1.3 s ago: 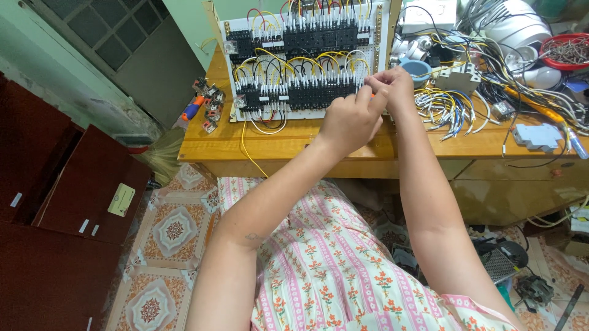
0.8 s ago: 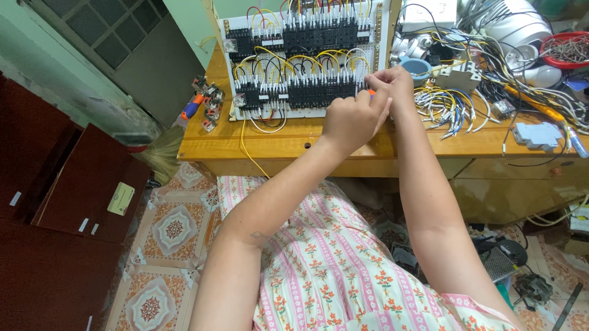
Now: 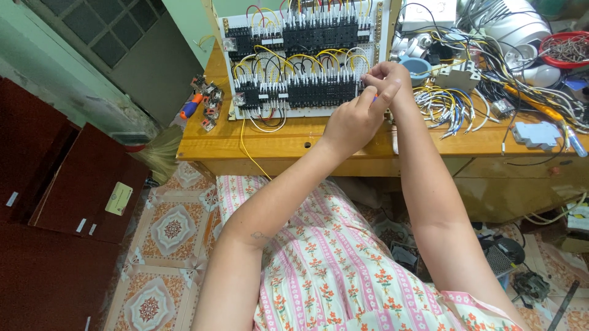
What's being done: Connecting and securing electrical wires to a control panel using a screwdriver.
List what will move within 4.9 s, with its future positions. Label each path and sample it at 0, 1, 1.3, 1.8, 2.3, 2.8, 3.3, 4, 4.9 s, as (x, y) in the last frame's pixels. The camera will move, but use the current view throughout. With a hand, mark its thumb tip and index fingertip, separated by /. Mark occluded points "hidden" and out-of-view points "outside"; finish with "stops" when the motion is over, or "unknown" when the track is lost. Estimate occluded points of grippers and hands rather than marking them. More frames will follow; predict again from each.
small screwdriver with orange and blue handle: (375, 97) (359, 101) (359, 101) (377, 93) hidden hidden hidden (359, 101) (356, 104)
left hand: (379, 106)/(390, 93) (362, 105)/(358, 98) (362, 105)/(357, 99) (372, 107)/(389, 91) (383, 92)/(371, 87) (382, 97)/(377, 93) (372, 99)/(385, 76) (361, 103)/(359, 96) (358, 107)/(355, 100)
right hand: (363, 78)/(368, 76) (359, 77)/(372, 75) (359, 78)/(373, 75) (360, 76)/(374, 73) (361, 77)/(372, 74) (360, 78)/(374, 74) (366, 77)/(375, 71) (360, 74)/(370, 52) (358, 76)/(366, 56)

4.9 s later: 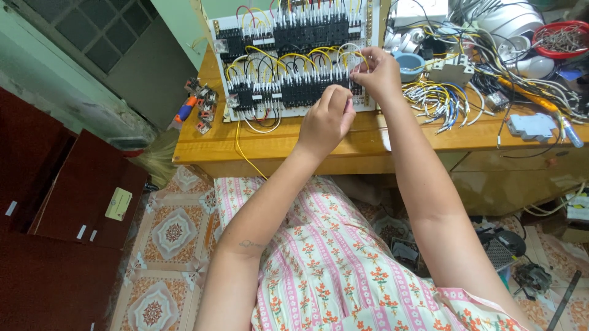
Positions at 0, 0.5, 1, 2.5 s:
small screwdriver with orange and blue handle: (348, 103) (352, 91) (351, 89) hidden
left hand: (349, 106)/(346, 99) (353, 109)/(360, 95) (368, 99)/(358, 84) (359, 101)/(373, 93)

